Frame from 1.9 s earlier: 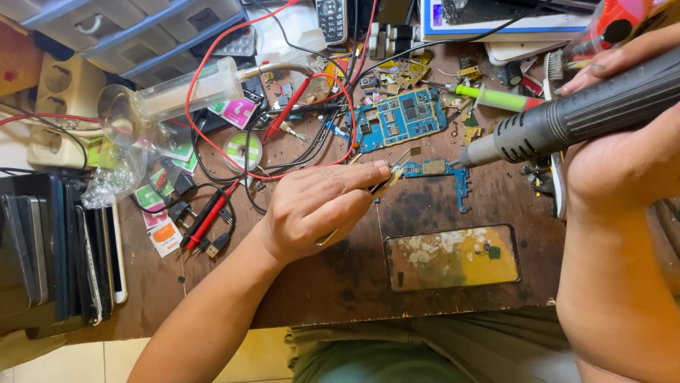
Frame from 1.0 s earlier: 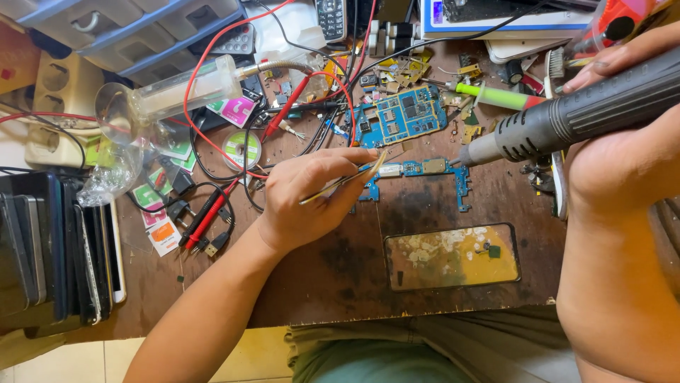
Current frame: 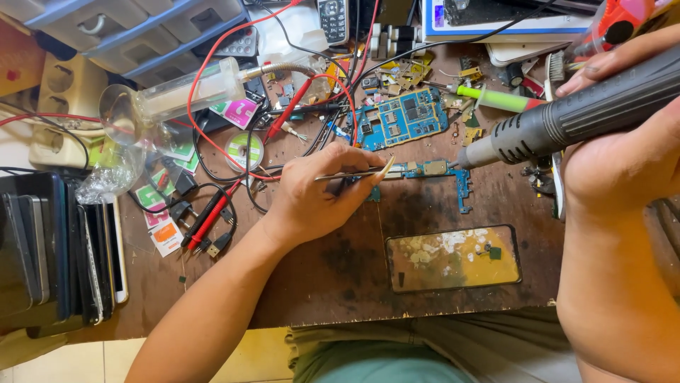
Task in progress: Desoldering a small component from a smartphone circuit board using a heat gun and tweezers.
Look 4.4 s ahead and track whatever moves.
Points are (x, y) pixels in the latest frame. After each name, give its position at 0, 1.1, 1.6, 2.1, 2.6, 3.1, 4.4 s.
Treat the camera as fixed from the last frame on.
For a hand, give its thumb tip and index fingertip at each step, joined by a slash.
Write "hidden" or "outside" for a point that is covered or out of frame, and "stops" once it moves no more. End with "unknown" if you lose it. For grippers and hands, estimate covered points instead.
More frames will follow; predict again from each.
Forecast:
black and grey heat gun: (589, 114) (589, 114) (588, 113) (559, 115) (541, 115) stops
right hand: outside/(605, 77) outside/(606, 77) outside/(604, 78) (665, 97)/(585, 94) (615, 102)/(583, 96) (624, 101)/(566, 91) (613, 104)/(593, 72)

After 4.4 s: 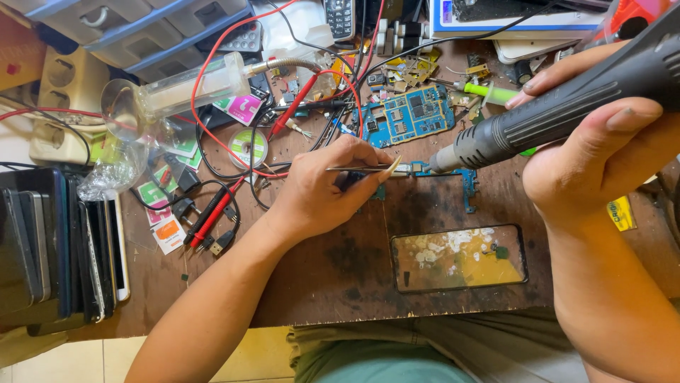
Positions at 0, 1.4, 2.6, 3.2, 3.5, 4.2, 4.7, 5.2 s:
metal tweezers: (368, 169) (354, 163) (362, 169) stops
left hand: (383, 174)/(378, 164) (374, 165)/(364, 156) (381, 170)/(367, 165) (381, 169)/(369, 158) stops
right hand: (630, 102)/(606, 70) (644, 116)/(578, 88) (621, 109)/(647, 61) (616, 119)/(675, 42) (620, 122)/(679, 45) (616, 120)/(637, 56) (604, 129)/(648, 49) (606, 122)/(635, 60)

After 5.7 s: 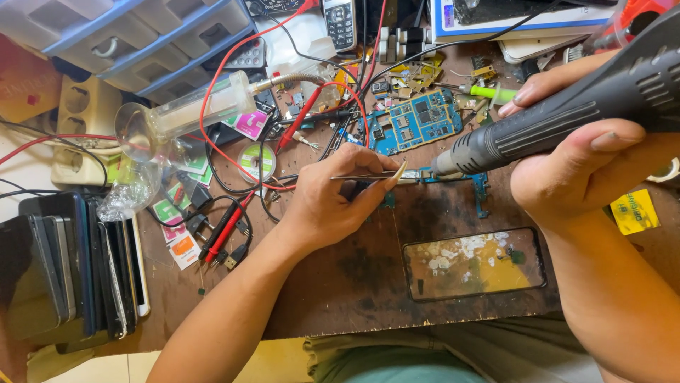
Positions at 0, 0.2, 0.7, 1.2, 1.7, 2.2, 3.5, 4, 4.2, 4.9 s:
right hand: (615, 128)/(630, 73) (620, 126)/(619, 96) (617, 123)/(614, 109) (618, 124)/(631, 87) (617, 124)/(620, 93) (619, 126)/(633, 81) (621, 125)/(600, 85) (622, 127)/(618, 75) (611, 131)/(633, 82) (609, 127)/(617, 95)

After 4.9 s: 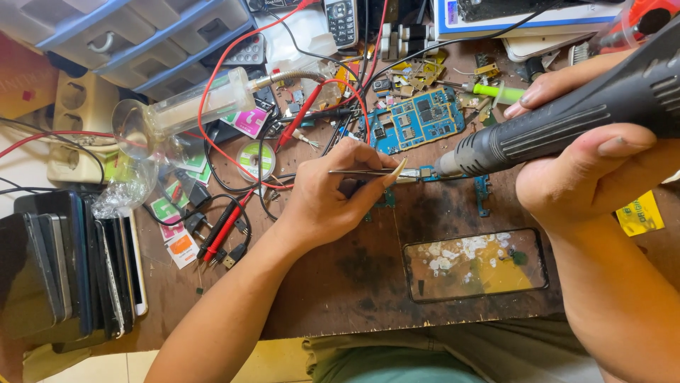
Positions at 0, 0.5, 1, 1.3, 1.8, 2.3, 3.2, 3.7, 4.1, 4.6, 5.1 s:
right hand: (619, 127)/(627, 94) (628, 124)/(640, 69) (631, 125)/(606, 94) (621, 124)/(626, 87) (624, 123)/(605, 79) (621, 124)/(603, 98) (620, 125)/(599, 114) (616, 128)/(594, 118) (620, 127)/(582, 107) (624, 129)/(568, 102) (625, 129)/(584, 103)

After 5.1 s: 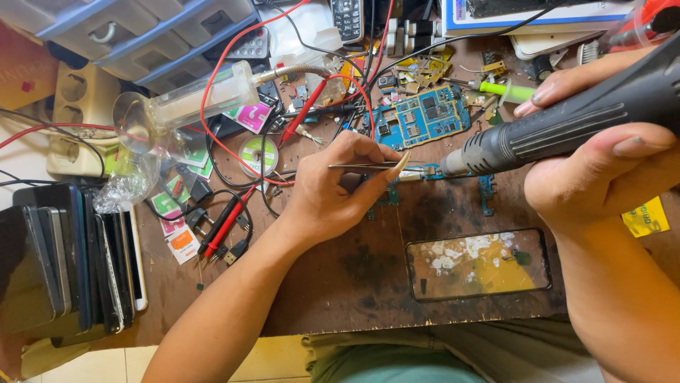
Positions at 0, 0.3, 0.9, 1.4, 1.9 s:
black and grey heat gun: (575, 120) (575, 120) (566, 121) (531, 102) (504, 97)
right hand: (643, 128)/(598, 101) (640, 125)/(572, 108) (625, 120)/(605, 81) (577, 100)/(563, 110) (550, 89)/(533, 85)

